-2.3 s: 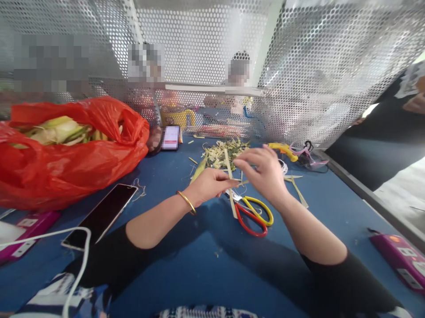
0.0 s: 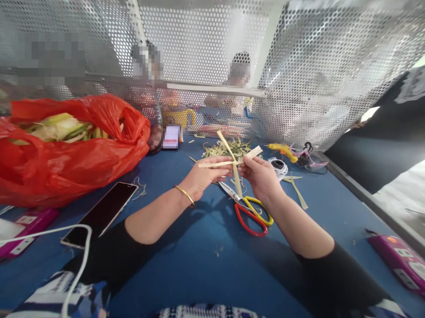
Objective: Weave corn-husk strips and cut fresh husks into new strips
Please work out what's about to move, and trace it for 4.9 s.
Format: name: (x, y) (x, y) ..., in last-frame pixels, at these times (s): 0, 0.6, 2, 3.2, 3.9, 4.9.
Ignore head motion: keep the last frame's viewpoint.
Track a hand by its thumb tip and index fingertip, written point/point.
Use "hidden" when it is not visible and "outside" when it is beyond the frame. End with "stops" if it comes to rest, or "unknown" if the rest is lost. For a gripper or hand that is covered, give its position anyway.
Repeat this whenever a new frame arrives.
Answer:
woven corn-husk strips: (234, 163) (236, 170) (228, 175) (225, 166) stops
left hand: (232, 172)/(233, 162) (236, 179)/(237, 167) (230, 172)/(232, 179) (232, 165)/(230, 167) (234, 165)/(233, 166) (235, 170)/(232, 172)
right hand: (240, 154)/(243, 162) (241, 155)/(246, 165) (239, 170)/(237, 173) (217, 183)/(211, 185) (234, 167)/(234, 173) (233, 164)/(231, 169)

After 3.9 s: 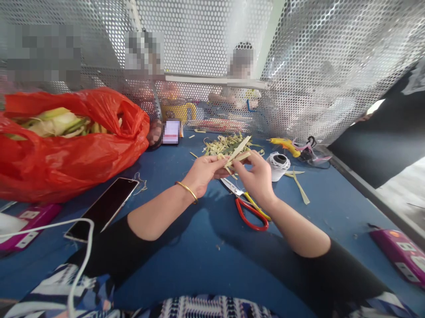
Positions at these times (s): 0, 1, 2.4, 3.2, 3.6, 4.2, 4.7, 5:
woven corn-husk strips: (229, 163) (227, 160) (226, 160) (224, 157) (229, 160) (233, 169) (238, 179) (238, 183)
left hand: (235, 160)/(234, 161) (236, 165)/(233, 166) (228, 159)/(227, 159) (226, 158)/(225, 157) (235, 164)/(230, 164) (231, 174)/(237, 175) (248, 185)/(239, 189) (252, 184)/(238, 191)
right hand: (235, 161)/(235, 168) (235, 158)/(232, 163) (240, 157)/(236, 165) (239, 153)/(236, 156) (233, 162)/(236, 167) (233, 162)/(235, 170) (240, 157)/(242, 163) (236, 161)/(238, 166)

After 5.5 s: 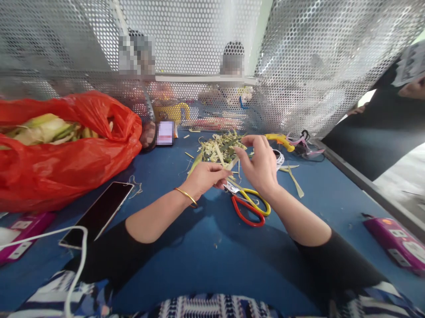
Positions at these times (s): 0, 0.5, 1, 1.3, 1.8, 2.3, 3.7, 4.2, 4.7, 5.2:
woven corn-husk strips: (227, 170) (220, 162) (217, 156) (219, 158) (217, 156) (224, 163) (217, 215) (211, 206) (201, 189) (200, 190)
left hand: (238, 173)/(229, 179) (229, 159)/(218, 170) (232, 158)/(220, 163) (233, 161)/(223, 162) (225, 154)/(219, 155) (235, 163)/(227, 171) (228, 220)/(219, 230) (222, 201)/(211, 211) (210, 191)/(208, 190) (207, 192)/(204, 187)
right hand: (236, 148)/(240, 149) (226, 174)/(241, 179) (214, 173)/(213, 176) (218, 169)/(219, 176) (211, 185)/(211, 188) (225, 155)/(232, 164) (209, 185)/(211, 196) (206, 193)/(216, 197) (211, 190)/(216, 200) (200, 204)/(204, 219)

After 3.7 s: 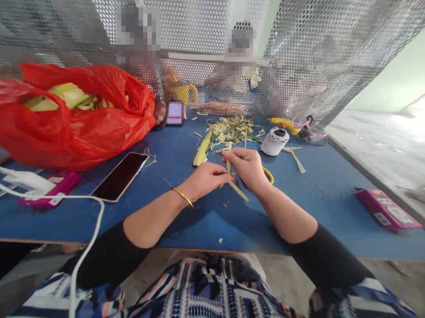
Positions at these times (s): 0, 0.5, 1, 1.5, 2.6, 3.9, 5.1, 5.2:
woven corn-husk strips: (230, 176) (225, 168) (217, 153) (215, 154) (216, 157) (225, 174) (216, 158) (217, 157)
left hand: (240, 178)/(232, 186) (235, 162)/(224, 173) (225, 153)/(222, 155) (222, 155)/(218, 152) (222, 145)/(218, 161) (236, 175)/(223, 185) (225, 158)/(218, 163) (224, 157)/(217, 163)
right hand: (223, 150)/(223, 162) (222, 155)/(229, 162) (226, 153)/(229, 163) (216, 165)/(219, 179) (229, 145)/(225, 162) (225, 157)/(228, 163) (219, 164)/(224, 175) (218, 166)/(225, 176)

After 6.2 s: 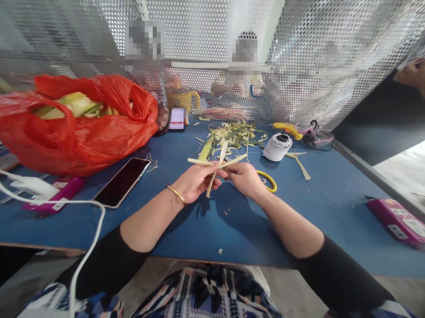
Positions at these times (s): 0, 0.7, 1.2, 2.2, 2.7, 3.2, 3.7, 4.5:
left hand: (222, 165)/(225, 166) (224, 161)/(222, 166) (234, 170)/(230, 177) (220, 169)/(223, 174) (226, 162)/(225, 164) (227, 168)/(226, 164) (229, 171)/(226, 166) (230, 172)/(225, 176)
right hand: (226, 174)/(224, 181) (229, 156)/(229, 160) (225, 159)/(229, 170) (226, 166)/(223, 171) (224, 165)/(220, 170) (223, 166)/(222, 173) (226, 164)/(231, 175) (226, 161)/(225, 168)

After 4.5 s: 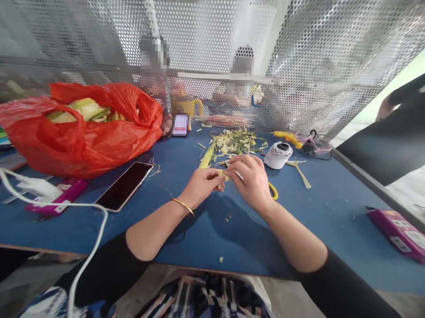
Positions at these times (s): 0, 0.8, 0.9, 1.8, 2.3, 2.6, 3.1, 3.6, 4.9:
woven corn-husk strips: (222, 175) (220, 171) (220, 171) (221, 174) (223, 179) (222, 181) (222, 181) (223, 182) (232, 190)
left hand: (231, 179)/(226, 183) (223, 168)/(219, 171) (223, 169)/(220, 172) (222, 177)/(216, 175) (224, 181)/(218, 177) (223, 184)/(220, 178) (222, 184)/(218, 177) (221, 186)/(222, 177) (244, 192)/(234, 199)
right hand: (228, 168)/(226, 175) (226, 169)/(226, 170) (226, 171)/(226, 175) (223, 170)/(224, 173) (222, 177)/(228, 183) (221, 181)/(227, 183) (226, 180)/(226, 182) (224, 179)/(223, 177) (227, 167)/(229, 175)

